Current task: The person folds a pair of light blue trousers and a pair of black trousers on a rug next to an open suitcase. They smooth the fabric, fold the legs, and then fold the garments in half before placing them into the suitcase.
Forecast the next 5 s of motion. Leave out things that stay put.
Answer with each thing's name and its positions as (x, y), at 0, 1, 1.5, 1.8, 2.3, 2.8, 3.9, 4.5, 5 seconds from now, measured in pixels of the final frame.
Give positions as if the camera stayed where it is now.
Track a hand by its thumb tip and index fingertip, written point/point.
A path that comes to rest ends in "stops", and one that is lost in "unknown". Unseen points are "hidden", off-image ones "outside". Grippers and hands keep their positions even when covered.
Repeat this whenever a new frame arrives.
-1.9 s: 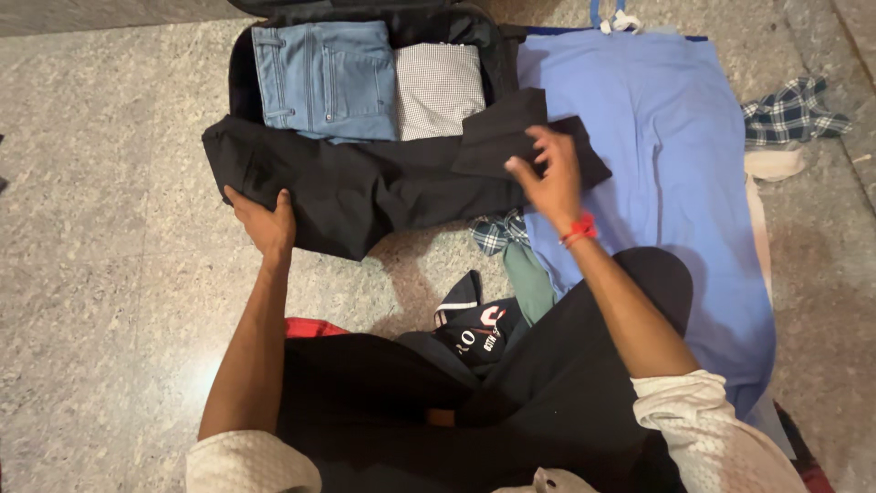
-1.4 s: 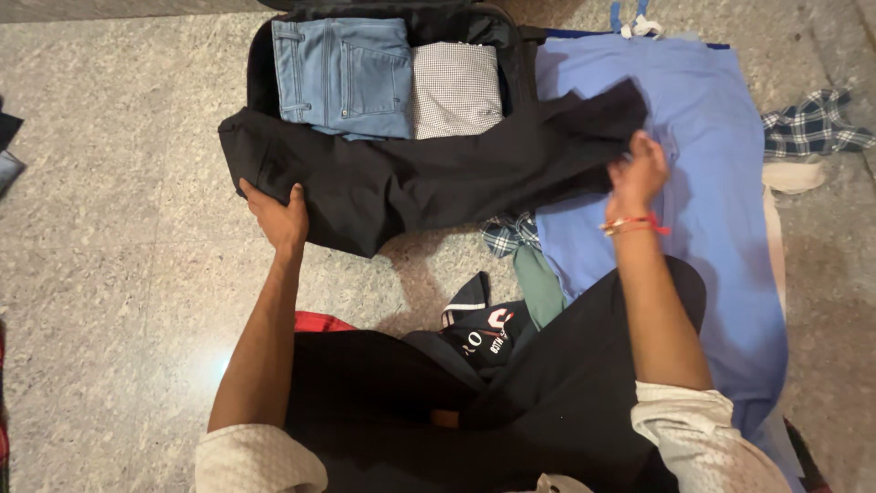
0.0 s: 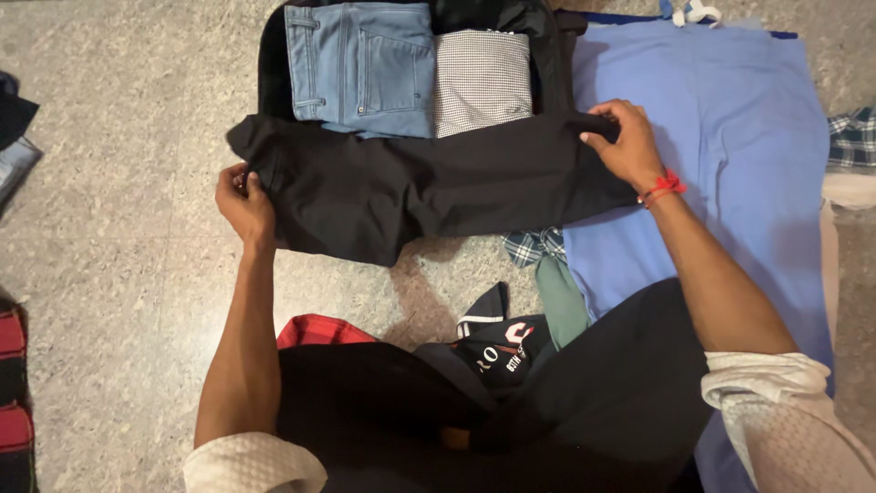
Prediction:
black trousers: (427, 188) (402, 226) (400, 233) (391, 235) (411, 232) (464, 291) (474, 309) (465, 264) (470, 246)
left hand: (254, 175)/(245, 168) (198, 222)/(243, 205) (204, 197)/(230, 171) (214, 186)/(237, 156) (300, 161)/(328, 145) (371, 188)/(407, 183) (455, 230)/(457, 220) (309, 141)/(308, 144) (407, 201)/(369, 170)
right hand: (585, 139)/(594, 116) (563, 199)/(567, 178) (557, 208)/(558, 199) (514, 232)/(513, 218) (501, 272)/(498, 259) outside (508, 254)/(509, 230) (560, 190)/(566, 153) (563, 177)/(578, 170)

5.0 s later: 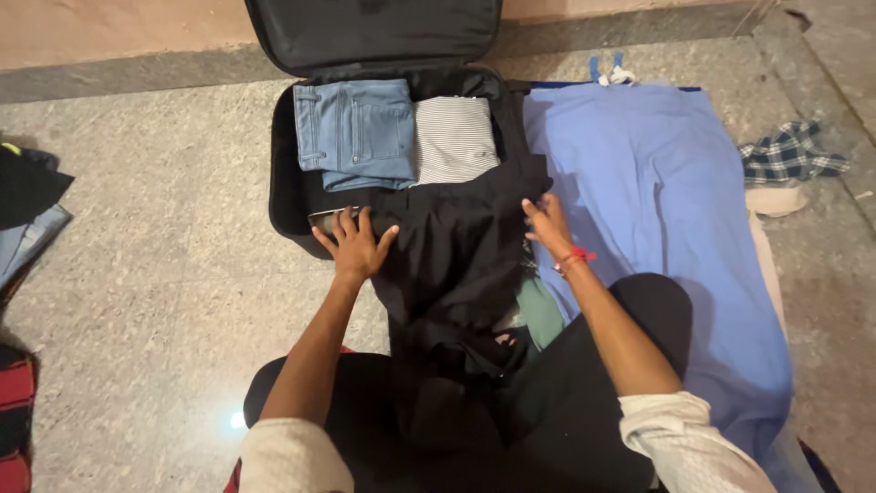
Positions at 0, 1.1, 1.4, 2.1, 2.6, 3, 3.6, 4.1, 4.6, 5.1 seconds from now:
black trousers: (452, 267) (456, 275) (455, 274) (450, 280) (459, 277) (456, 287) (456, 295) (450, 283) (454, 278) (458, 289)
left hand: (395, 231)/(363, 209) (396, 233)/(369, 214) (397, 232)/(371, 212) (382, 227)/(369, 217) (383, 212)/(367, 199) (456, 252)/(449, 207) (464, 255)/(468, 215) (441, 201)/(437, 196) (462, 230)/(446, 201) (455, 234)/(445, 218)
right hand: (521, 203)/(535, 199) (513, 202)/(521, 199) (512, 200)/(523, 198) (515, 204)/(525, 205) (530, 192)/(552, 200) (461, 241)/(460, 205) (470, 221)/(473, 209) (473, 222)/(475, 222) (456, 220)/(456, 199) (454, 227)/(468, 218)

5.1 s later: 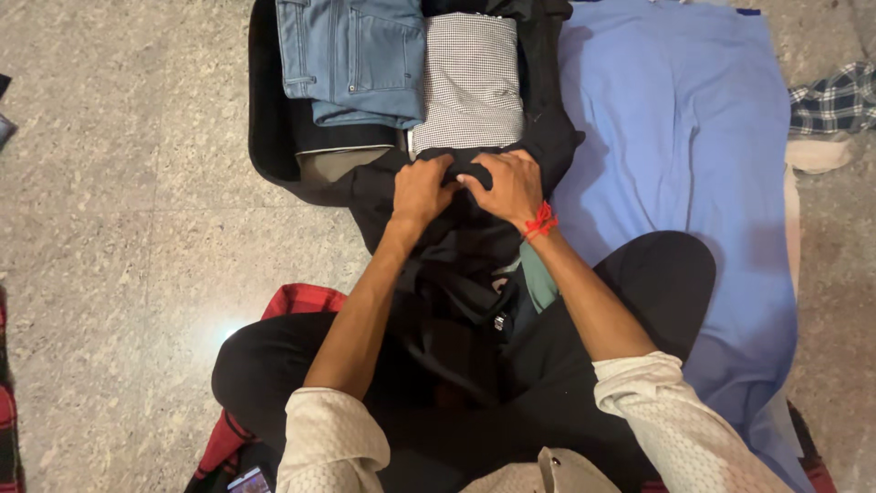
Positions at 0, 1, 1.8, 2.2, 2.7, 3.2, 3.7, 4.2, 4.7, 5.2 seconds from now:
left hand: (460, 183)/(450, 162) (450, 187)/(459, 161) (457, 163)/(465, 129) (460, 162)/(468, 130) (451, 158)/(462, 144) (464, 175)/(458, 153) (450, 158)/(464, 152) (456, 170)/(471, 159) (459, 167)/(473, 158) (455, 156)/(468, 149)
right hand: (460, 178)/(477, 166) (479, 170)/(482, 154) (476, 173)/(476, 150) (473, 182)/(472, 171) (508, 157)/(493, 133) (504, 158)/(499, 154) (500, 170)/(491, 151) (501, 165)/(492, 159) (507, 153)/(496, 146) (511, 137)/(502, 129)

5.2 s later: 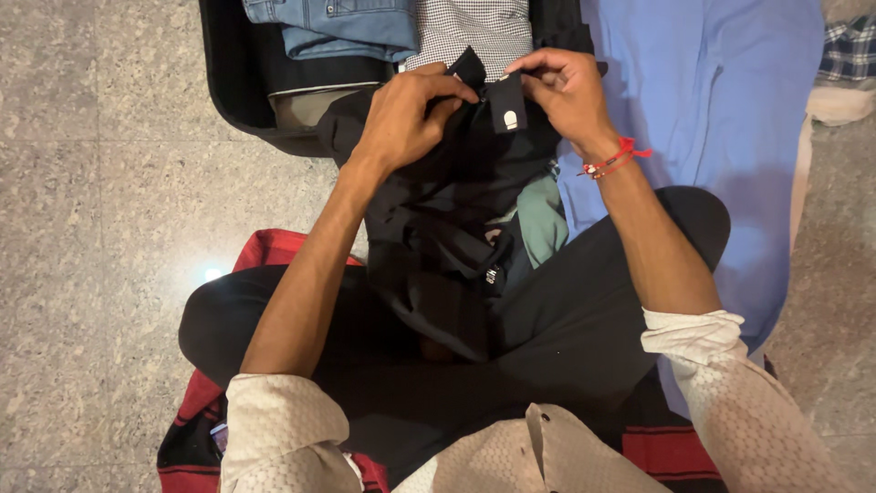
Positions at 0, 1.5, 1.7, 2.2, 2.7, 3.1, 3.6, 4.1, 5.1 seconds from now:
black trousers: (441, 203) (454, 208) (448, 206) (449, 201) (448, 184) (448, 192) (447, 196) (449, 205) (454, 206)
left hand: (454, 103)/(470, 95) (476, 128)/(479, 110) (448, 106)/(456, 97) (436, 59)/(427, 91) (396, 51)/(401, 77) (446, 64)/(439, 102) (442, 79)/(437, 97) (469, 130)/(471, 117) (474, 140)/(450, 141)
right hand: (519, 82)/(510, 70) (504, 107)/(512, 95) (484, 143)/(502, 143) (454, 186)/(485, 182) (465, 200)/(505, 194) (445, 175)/(477, 171) (476, 148)/(490, 146) (501, 125)/(516, 119) (531, 96)/(533, 92)

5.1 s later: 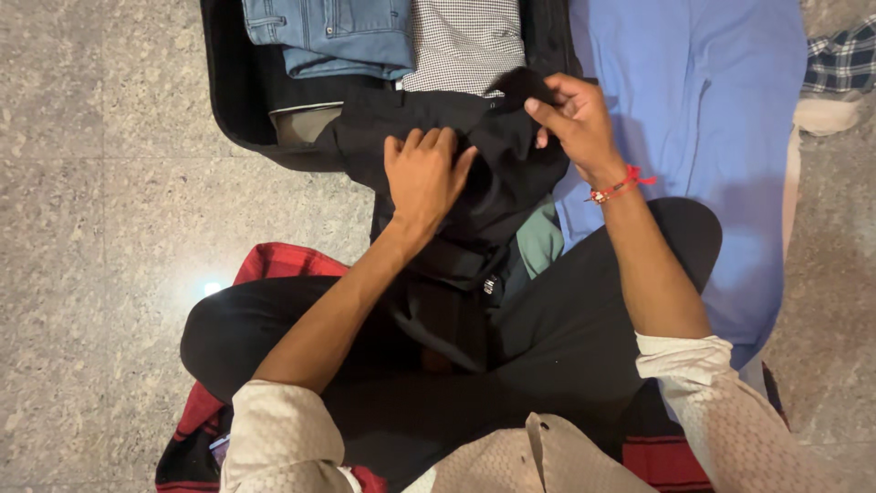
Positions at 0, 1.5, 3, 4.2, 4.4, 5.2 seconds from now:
left hand: (471, 147)/(447, 148) (440, 123)/(451, 113) (413, 105)/(409, 75) (427, 125)/(430, 85) (421, 115)/(424, 104) (443, 151)/(446, 90)
right hand: (527, 102)/(529, 98) (525, 146)/(505, 138) (435, 190)/(464, 186) (457, 163)/(467, 153) (473, 147)/(468, 141) (490, 134)/(501, 136)

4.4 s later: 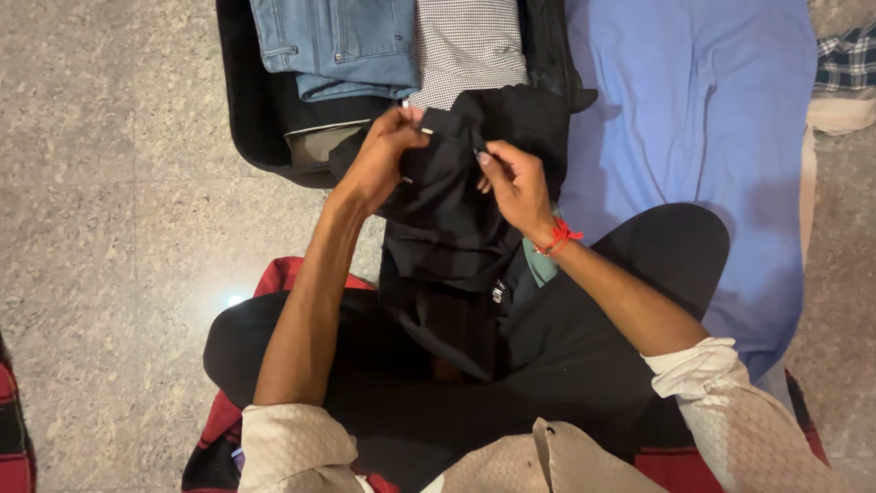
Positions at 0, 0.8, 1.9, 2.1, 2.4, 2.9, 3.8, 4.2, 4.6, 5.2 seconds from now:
black trousers: (449, 219) (453, 222) (450, 224) (449, 225) (452, 222) (450, 223) (450, 208) (452, 185) (443, 182) (437, 204)
left hand: (429, 131)/(432, 120) (451, 163)/(453, 106) (455, 121)/(433, 141) (480, 142)/(454, 130) (452, 190)/(446, 145) (438, 122)/(408, 93) (471, 212)/(482, 196) (476, 204)/(485, 190) (508, 187)/(490, 151) (504, 170)/(497, 172)
right hand: (480, 159)/(475, 154) (496, 146)/(507, 148) (459, 186)/(457, 186) (477, 175)/(473, 175) (487, 167)/(486, 169) (500, 152)/(505, 153) (489, 149)/(506, 117) (549, 60)/(559, 85) (549, 60)/(555, 94) (509, 124)/(512, 117)

